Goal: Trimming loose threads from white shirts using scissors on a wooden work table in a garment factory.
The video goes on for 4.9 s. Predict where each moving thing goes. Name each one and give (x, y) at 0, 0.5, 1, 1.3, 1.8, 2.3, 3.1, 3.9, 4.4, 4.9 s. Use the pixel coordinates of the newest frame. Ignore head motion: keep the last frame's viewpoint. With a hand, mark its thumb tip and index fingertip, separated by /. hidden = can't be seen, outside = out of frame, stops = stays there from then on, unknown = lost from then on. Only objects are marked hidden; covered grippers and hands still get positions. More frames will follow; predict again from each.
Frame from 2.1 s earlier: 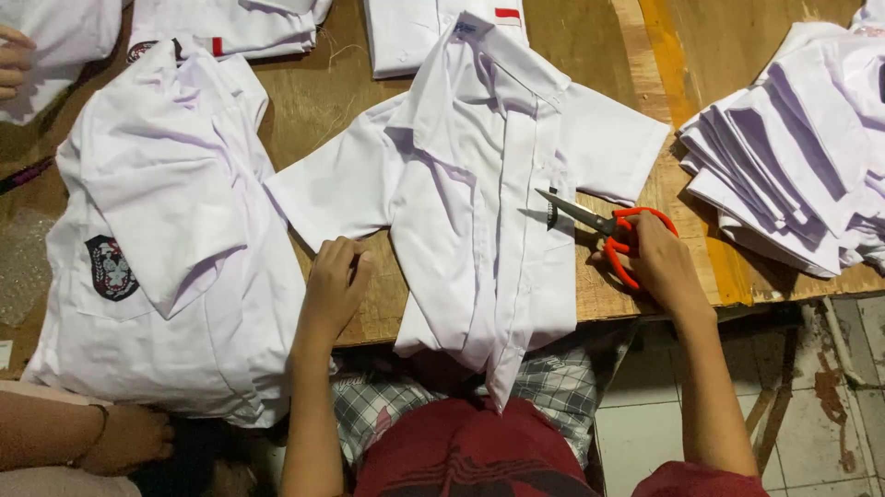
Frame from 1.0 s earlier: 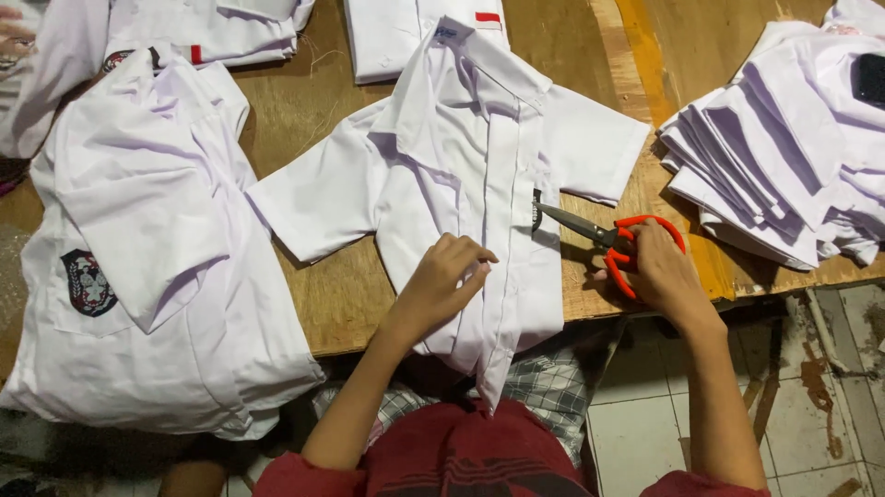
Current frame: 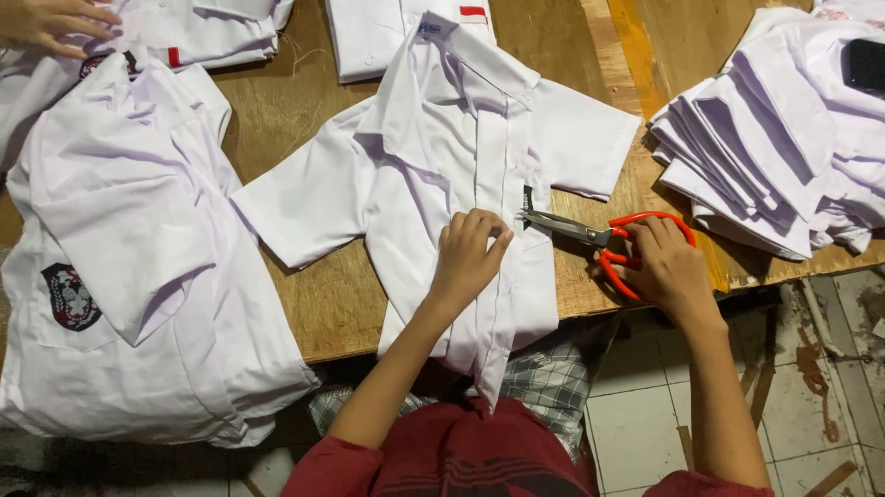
right hand: (613, 272)/(631, 234) (618, 269)/(625, 235) (618, 269)/(631, 239) (615, 268)/(624, 237) (603, 264)/(635, 242) (613, 275)/(631, 238) (625, 274)/(636, 230) (609, 275)/(625, 237) (601, 272)/(618, 240) (599, 271)/(614, 239)

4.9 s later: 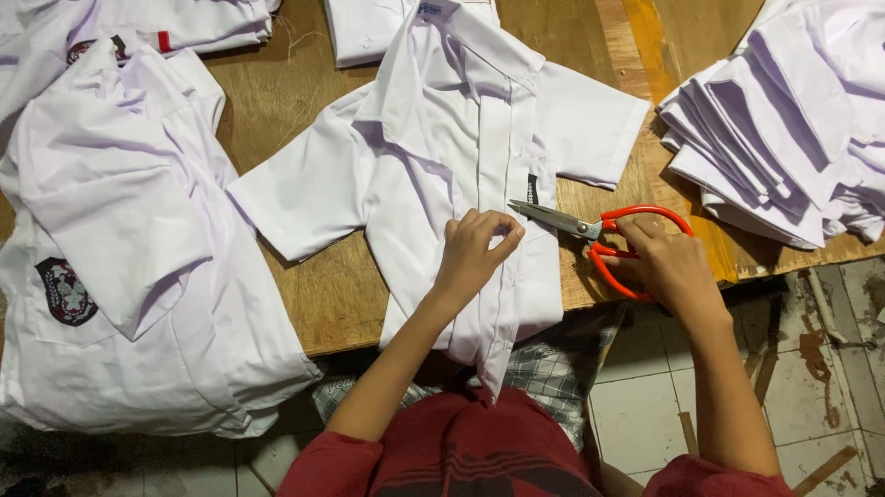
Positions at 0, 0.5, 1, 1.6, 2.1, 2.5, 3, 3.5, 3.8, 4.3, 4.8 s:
red-handled scissors: (596, 231) (597, 231) (616, 277) (606, 304) (605, 302) (603, 301) (602, 305) (604, 294) (567, 282) (522, 269) (593, 277)
left hand: (521, 230)/(514, 240) (521, 229)/(517, 235) (522, 231)/(519, 233) (532, 245)/(532, 243) (532, 244)/(531, 241) (532, 245)/(531, 242) (531, 246)/(529, 241) (510, 245)/(505, 239) (394, 283)/(386, 281) (299, 328)/(302, 285) (471, 320)/(480, 314)
right hand: (604, 262)/(620, 229) (604, 260)/(625, 234) (600, 323)/(639, 274) (603, 329)/(628, 303) (604, 320)/(628, 300) (607, 324)/(625, 296) (603, 322)/(624, 305) (604, 306)/(626, 297) (578, 308)/(586, 276) (533, 287)/(540, 265) (586, 313)/(620, 280)

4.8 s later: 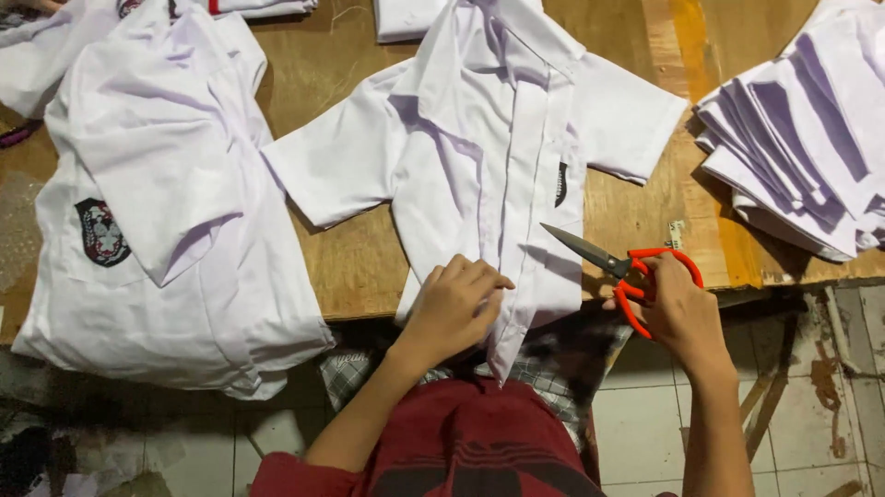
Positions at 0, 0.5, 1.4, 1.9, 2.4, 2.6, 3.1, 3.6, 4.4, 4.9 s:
red-handled scissors: (621, 268) (634, 286) (642, 297) (640, 288) (638, 291) (634, 291) (630, 288) (638, 292) (623, 284) (616, 284)
left hand: (498, 295)/(506, 291) (538, 281)/(520, 276) (529, 279)/(522, 280) (536, 283)/(527, 280) (535, 279)/(529, 279) (536, 280)/(531, 277) (538, 279)/(534, 276) (536, 277)/(535, 271) (537, 279)/(535, 277) (543, 275)/(534, 278)
right hand: (610, 303)/(648, 273) (643, 316)/(656, 282) (652, 322)/(664, 293) (639, 308)/(665, 278) (640, 303)/(673, 286) (641, 307)/(670, 286) (624, 300)/(661, 284) (639, 301)/(671, 289) (625, 293)/(655, 284) (627, 305)/(645, 280)

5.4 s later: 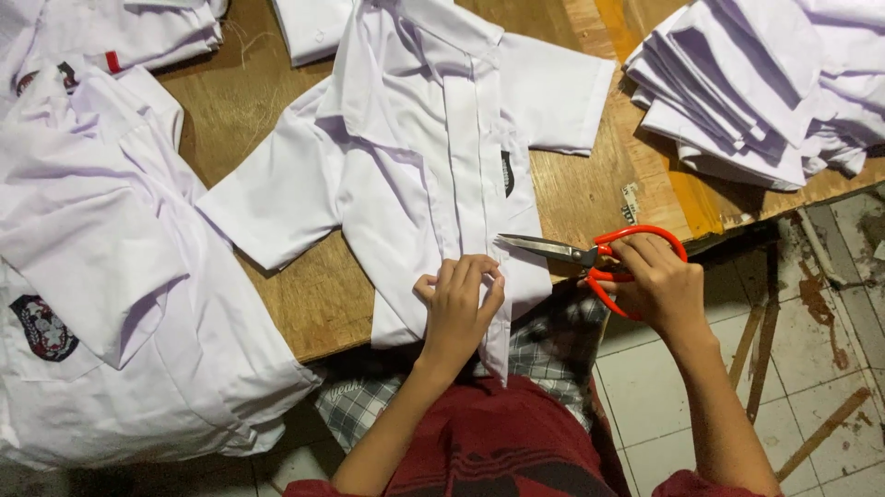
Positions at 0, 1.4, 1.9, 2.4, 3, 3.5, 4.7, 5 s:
red-handled scissors: (588, 258) (492, 149) (491, 86) (489, 92) (507, 119) (480, 64) (527, 105) (564, 167)
white short-sleeved shirt: (437, 177) (436, 191) (426, 173) (421, 161) (433, 166) (431, 148) (432, 154) (431, 156)
left hand: (501, 277)/(496, 281) (391, 204)/(361, 169) (348, 136)/(328, 110) (367, 154)/(353, 123) (461, 145)/(436, 149) (446, 104)/(428, 108) (461, 181)/(470, 166) (480, 198)/(470, 182)
right hand: (591, 283)/(607, 247) (503, 181)/(514, 151) (498, 119)/(510, 85) (492, 124)/(505, 90) (499, 149)/(522, 125) (479, 99)/(492, 74) (523, 137)/(536, 100) (580, 195)/(579, 159)

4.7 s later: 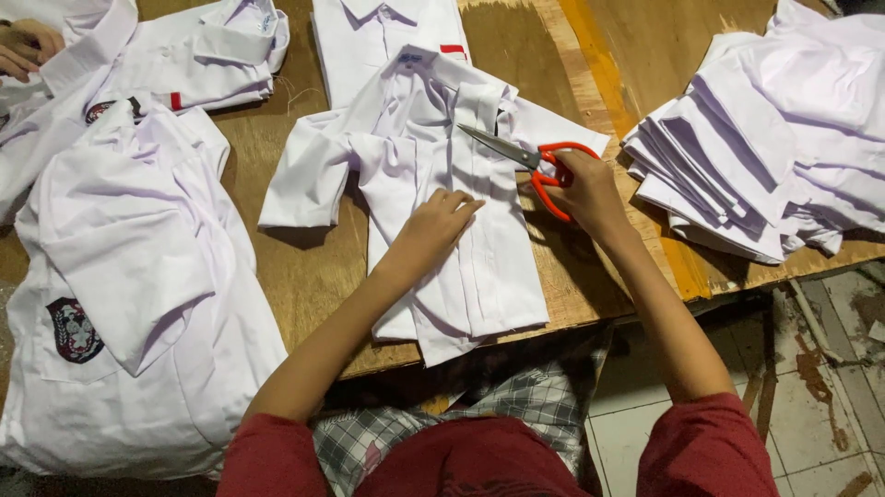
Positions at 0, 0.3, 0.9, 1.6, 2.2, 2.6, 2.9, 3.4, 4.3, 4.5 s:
red-handled scissors: (534, 162) (564, 218) (575, 244) (571, 269) (565, 269) (578, 267) (567, 267) stops
left hand: (469, 222)/(479, 210) (486, 239)/(478, 224) (479, 237)/(478, 228) stops
right hand: (529, 188)/(542, 158) (577, 245)/(579, 213) (591, 276)/(593, 239) (587, 297)/(594, 258) (575, 297)/(587, 261) (586, 296)/(600, 261) (577, 297)/(586, 265) (573, 293)/(579, 262) (583, 293)/(579, 262) (581, 292)/(580, 260)

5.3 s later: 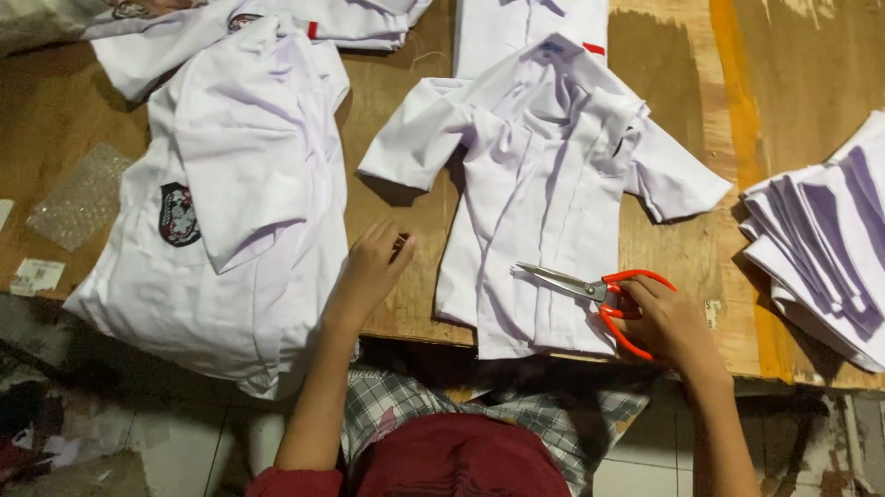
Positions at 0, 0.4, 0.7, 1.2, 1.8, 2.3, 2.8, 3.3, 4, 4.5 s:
red-handled scissors: (599, 291) (599, 285) (637, 294) (656, 300) (661, 316) (645, 317) (647, 312) (641, 314) stops
left hand: (416, 238)/(408, 242) (388, 252)/(412, 224) (356, 252)/(396, 214) (518, 278)/(518, 272) (566, 290)/(554, 282) (559, 278)/(551, 278) (565, 275)/(558, 274) (566, 279)/(561, 263) stops
right hand: (604, 319)/(619, 291) (601, 306)/(617, 285) (629, 319)/(661, 299) (651, 330)/(678, 303) (661, 358)/(689, 318) (658, 351)/(675, 317) (647, 348)/(673, 314) (641, 345)/(664, 314) stops

